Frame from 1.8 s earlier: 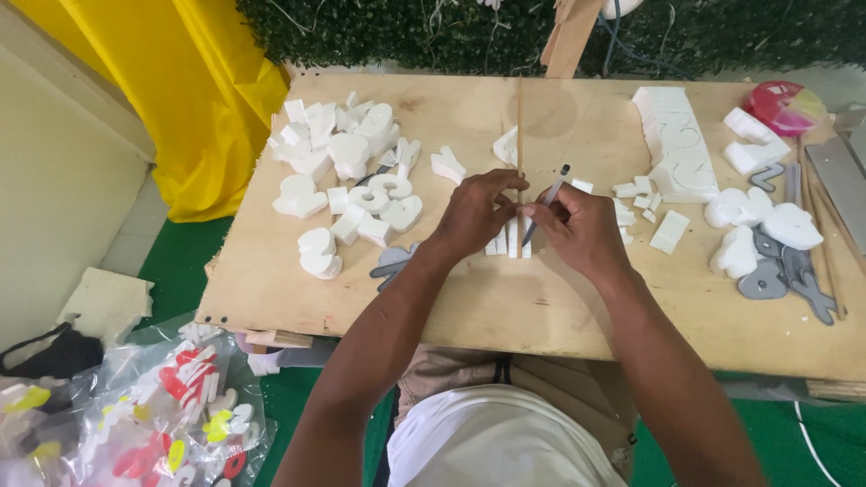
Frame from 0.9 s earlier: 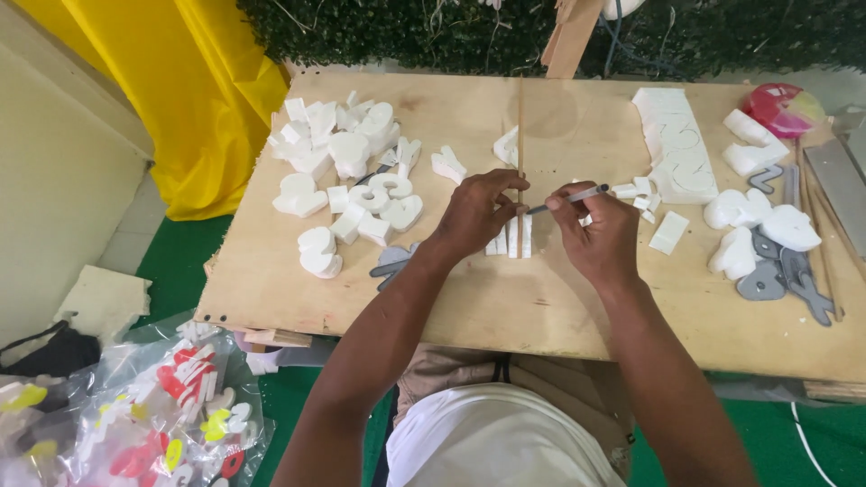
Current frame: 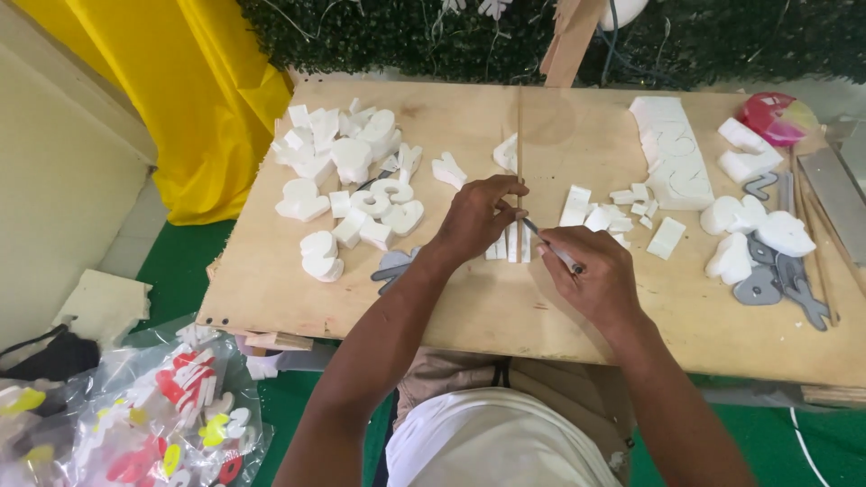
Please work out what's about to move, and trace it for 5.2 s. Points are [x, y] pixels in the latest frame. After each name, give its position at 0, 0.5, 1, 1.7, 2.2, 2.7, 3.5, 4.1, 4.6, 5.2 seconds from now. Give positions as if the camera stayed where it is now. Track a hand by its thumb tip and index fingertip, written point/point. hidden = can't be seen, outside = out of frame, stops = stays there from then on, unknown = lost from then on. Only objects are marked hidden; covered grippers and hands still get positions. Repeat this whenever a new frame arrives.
grey pen: [552, 246] [549, 275] [583, 284] [590, 274] [585, 278] [580, 278] [582, 278] [594, 274] stops
long thin wooden stick: [520, 173] [519, 174] [518, 173] [465, 136] [478, 146] [497, 154] [525, 171] [552, 178] [568, 175] [558, 175]
small white foam block with pen lines: [518, 242] [518, 242] [518, 242] [518, 242] [518, 242] [518, 242] [518, 242] [518, 242] [519, 236] [542, 212]
left hand: [516, 210]/[526, 189] [515, 211]/[524, 190] [516, 210]/[524, 189] [475, 158]/[476, 149] [490, 169]/[484, 159] [501, 187]/[507, 170] [529, 213]/[539, 196] [540, 212]/[534, 206] [519, 235]/[526, 212] [538, 218]/[530, 189]
right hand: [547, 243]/[540, 239] [543, 278]/[537, 267] [572, 284]/[568, 272] [577, 279]/[569, 263] [576, 282]/[564, 269] [567, 285]/[559, 273] [565, 282]/[558, 271] [576, 277]/[572, 268] [586, 276]/[579, 267] [584, 275]/[579, 265]

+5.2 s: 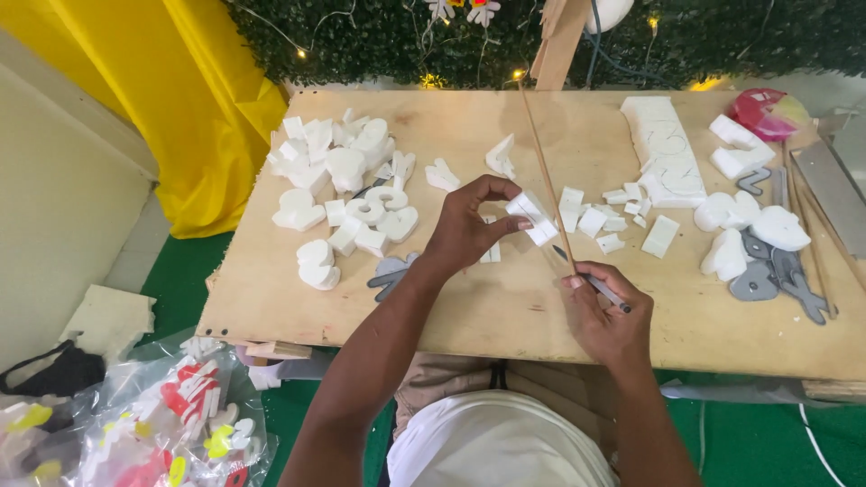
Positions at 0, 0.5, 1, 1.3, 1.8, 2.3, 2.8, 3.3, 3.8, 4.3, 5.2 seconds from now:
long thin wooden stick: [548, 180] [552, 176] [562, 177] [557, 178] [518, 190] [500, 174] [500, 170] [503, 168] [514, 173] [516, 186] [485, 167]
small white foam block with pen lines: [532, 218] [530, 213] [527, 240] stops
left hand: [529, 224]/[520, 195] [525, 223]/[516, 187] [524, 247]/[528, 216] [521, 249]/[525, 219] [544, 233]/[533, 228] [523, 204]/[527, 176] [511, 201]/[511, 161] [515, 204]/[521, 161] [521, 210]/[529, 168] [525, 221]/[534, 190] [491, 175]/[491, 145]
right hand: [577, 279]/[572, 270] [581, 279]/[576, 269] [585, 278]/[580, 266] [583, 278]/[578, 268] [566, 282]/[566, 273] [568, 281]/[566, 271] [563, 280]/[560, 268] [562, 282]/[559, 271] [560, 281]/[557, 269] [565, 279]/[558, 271] [569, 270]/[560, 263]

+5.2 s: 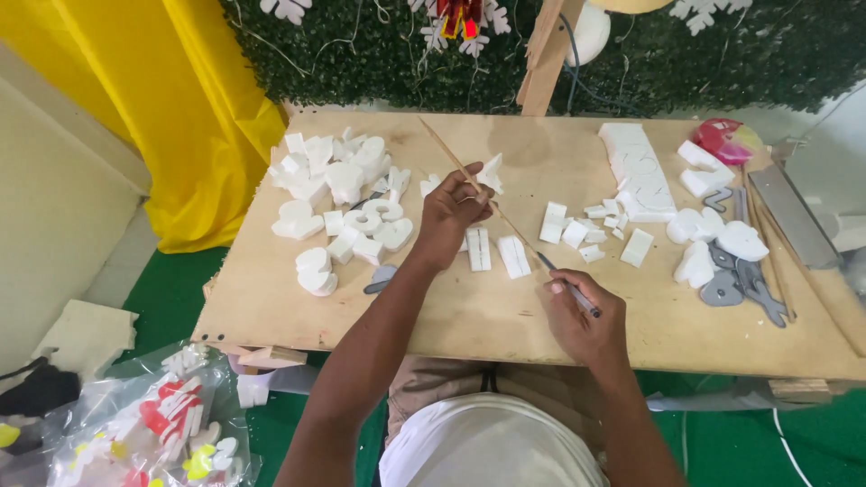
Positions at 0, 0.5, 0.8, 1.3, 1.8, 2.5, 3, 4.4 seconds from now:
grey pen: [568, 284] [566, 284] [564, 284] [567, 286] [558, 272] [547, 281] stops
long thin wooden stick: [478, 187] [477, 185] [477, 185] [487, 188] [475, 185] [486, 189] [494, 189] [509, 199]
small white foam block with pen lines: [514, 257] [514, 257] [514, 257] [514, 257] [514, 257] [518, 274] stops
left hand: [483, 194]/[483, 166] [485, 198]/[482, 172] [490, 202]/[487, 186] [502, 210]/[493, 204] [486, 201]/[462, 161] [490, 205]/[477, 171] [499, 214]/[501, 195] [509, 231]/[519, 214]
right hand: [559, 284]/[550, 277] [551, 289]/[543, 279] [546, 291]/[540, 281] [547, 292]/[541, 283] [539, 288]/[542, 268] [521, 298]/[534, 275] stops

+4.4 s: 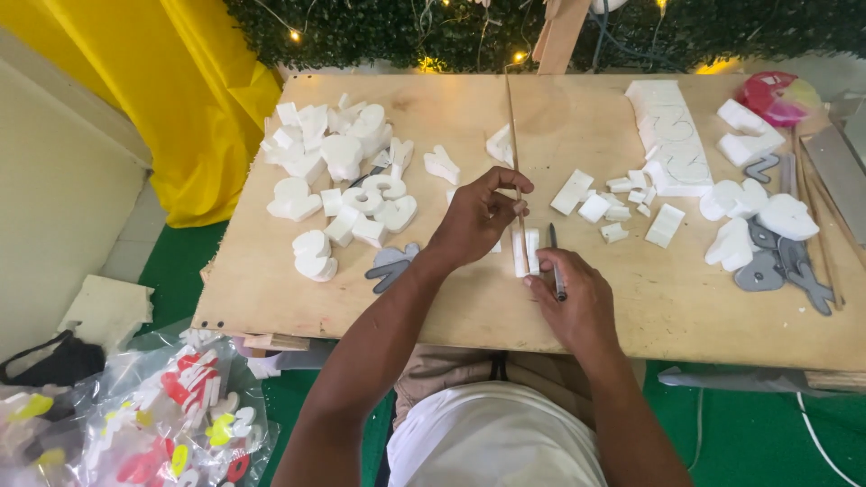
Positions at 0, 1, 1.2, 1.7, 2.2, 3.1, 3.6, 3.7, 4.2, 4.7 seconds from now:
left hand: [517, 206]/[528, 188] [521, 214]/[529, 189] [518, 215]/[526, 198] [519, 219]/[532, 194] [521, 220]/[529, 203] [527, 222]/[529, 206] [531, 222]/[528, 208] [532, 222]/[528, 208] [519, 220]/[525, 207] [521, 224]/[530, 208]

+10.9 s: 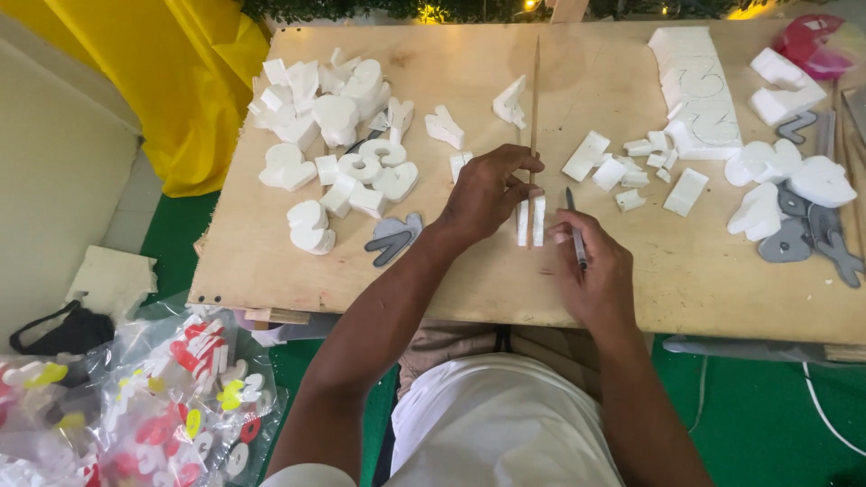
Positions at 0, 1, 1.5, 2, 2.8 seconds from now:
grey pen: [576, 230] [574, 218] [582, 204] [577, 233] [563, 278]
right hand: [560, 236]/[556, 215] [562, 217]/[557, 227] [569, 204]/[564, 209] [566, 228]/[563, 217] [552, 278]/[550, 262]

